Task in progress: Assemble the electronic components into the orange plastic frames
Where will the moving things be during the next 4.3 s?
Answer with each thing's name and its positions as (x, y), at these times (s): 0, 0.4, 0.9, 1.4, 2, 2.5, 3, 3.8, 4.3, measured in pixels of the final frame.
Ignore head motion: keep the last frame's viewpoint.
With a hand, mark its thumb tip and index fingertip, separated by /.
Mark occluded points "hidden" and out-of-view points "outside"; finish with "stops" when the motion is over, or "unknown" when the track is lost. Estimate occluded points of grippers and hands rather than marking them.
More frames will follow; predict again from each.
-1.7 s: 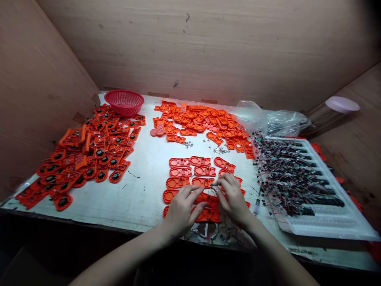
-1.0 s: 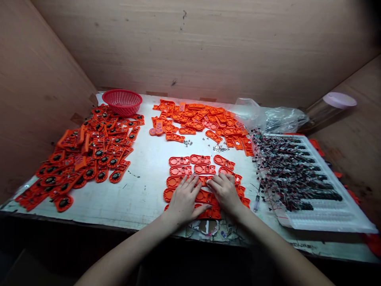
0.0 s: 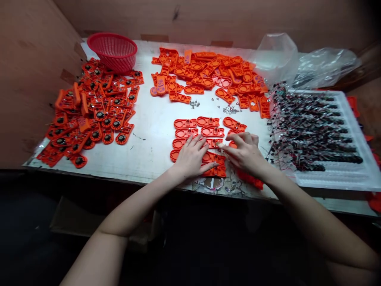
left hand: (216, 164)/(209, 146) (197, 159)/(199, 148) (199, 176)/(202, 171) (218, 175)/(215, 178) (211, 142)/(210, 138) (212, 147)/(210, 134) (208, 146)/(210, 135) stops
right hand: (226, 152)/(220, 147) (222, 153)/(222, 155) unknown

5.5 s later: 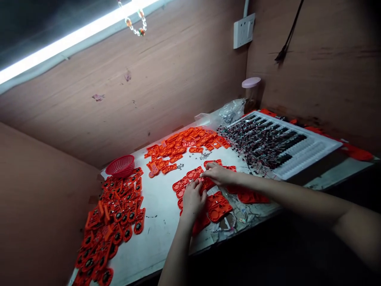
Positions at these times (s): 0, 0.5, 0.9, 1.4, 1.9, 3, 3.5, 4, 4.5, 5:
orange plastic frame: (195, 172) (195, 172) (195, 172) (195, 172) (195, 172) (195, 172) (195, 172) (195, 172) (192, 174) (184, 176)
left hand: (204, 190)/(203, 182) (205, 188)/(203, 182) (178, 158)/(179, 157) (182, 162)/(182, 163) (192, 172)/(190, 178) (197, 181)/(194, 175) (198, 181)/(195, 176) (197, 182)/(194, 176) (191, 177)/(190, 175) (176, 175)/(176, 179)
right hand: (209, 177)/(201, 179) (215, 182)/(201, 177) (226, 180)/(214, 170) (217, 175)/(209, 171) (197, 175)/(191, 175) (196, 170)/(197, 172) (197, 171)/(197, 174) (198, 172)/(197, 174) (200, 177)/(196, 178) (191, 175)/(188, 176)

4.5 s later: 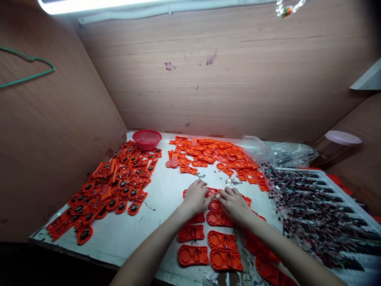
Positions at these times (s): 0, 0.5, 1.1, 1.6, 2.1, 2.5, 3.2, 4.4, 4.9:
left hand: (211, 194)/(210, 191) (200, 184)/(197, 187) (190, 198)/(193, 197) (193, 205)/(195, 197) (192, 206)/(195, 198) (193, 205)/(195, 197) (206, 203)/(211, 196) (214, 194)/(213, 194) (215, 194)/(214, 190)
right hand: (220, 201)/(215, 198) (217, 197)/(213, 195) (198, 197)/(197, 201) (197, 193)/(198, 197) (198, 192)/(199, 196) (197, 192)/(197, 196) (228, 182)/(230, 186) (219, 189)/(219, 194) (223, 176)/(223, 181)

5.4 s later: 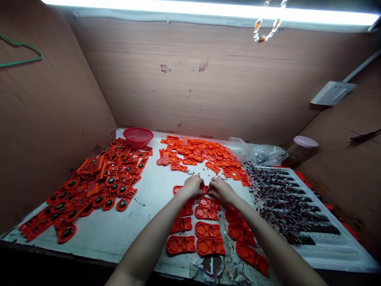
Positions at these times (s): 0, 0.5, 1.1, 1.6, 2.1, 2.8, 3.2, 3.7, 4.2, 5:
left hand: (205, 193)/(204, 187) (205, 193)/(203, 188) (204, 193)/(204, 187) (204, 193)/(203, 188) (206, 175)/(205, 172) (210, 176)/(210, 174) (206, 189)/(207, 185) (205, 192)/(206, 190) stops
right hand: (211, 191)/(211, 191) (211, 189)/(208, 187) (213, 187)/(210, 185) (210, 179)/(207, 175) (215, 167)/(215, 165) (212, 174)/(215, 178) (212, 185)/(213, 188) (212, 188)/(212, 192) (211, 191)/(210, 196) (217, 198)/(212, 195)

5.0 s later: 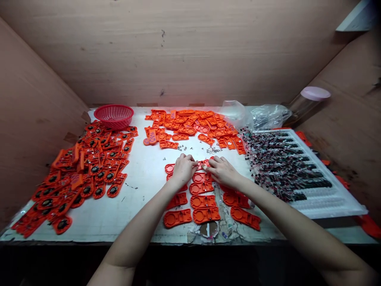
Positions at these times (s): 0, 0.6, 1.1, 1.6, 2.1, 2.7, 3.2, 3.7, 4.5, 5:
bunch of small metal contacts: hidden hidden hidden (200, 141) (169, 216) (155, 232) hidden hidden (158, 226) (158, 227)
left hand: (198, 167)/(199, 166) (196, 167)/(197, 165) (216, 155)/(220, 154) (201, 141)/(204, 141) (158, 198)/(175, 186) (146, 209)/(167, 199) (165, 215)/(170, 222) (168, 216)/(172, 219) (149, 207)/(162, 196) (146, 210)/(160, 197)
right hand: (210, 172)/(204, 170) (249, 213)/(243, 206) (247, 225)/(243, 214) (249, 225)/(244, 216) (194, 219)/(188, 213) (164, 227)/(155, 224) (172, 217)/(167, 215) (172, 216)/(171, 214) (184, 222)/(181, 223) (184, 227)/(178, 227)

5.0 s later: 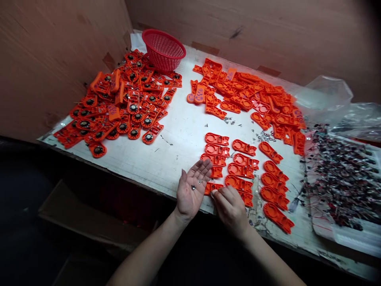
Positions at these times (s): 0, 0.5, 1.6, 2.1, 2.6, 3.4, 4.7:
bunch of small metal contacts: (193, 188) (195, 187) (196, 174) (198, 178) stops
left hand: (184, 166)/(200, 160) (187, 167)/(203, 161) (182, 160)/(201, 155) (188, 164)/(202, 159) (190, 165)/(201, 160) (192, 165)/(203, 161) (195, 167)/(205, 162)
right hand: (216, 197)/(209, 194) (217, 203)/(209, 198) (225, 173)/(221, 173) (215, 174)/(213, 176) (220, 178)/(216, 173) (216, 181)/(215, 182) (217, 194)/(217, 202)

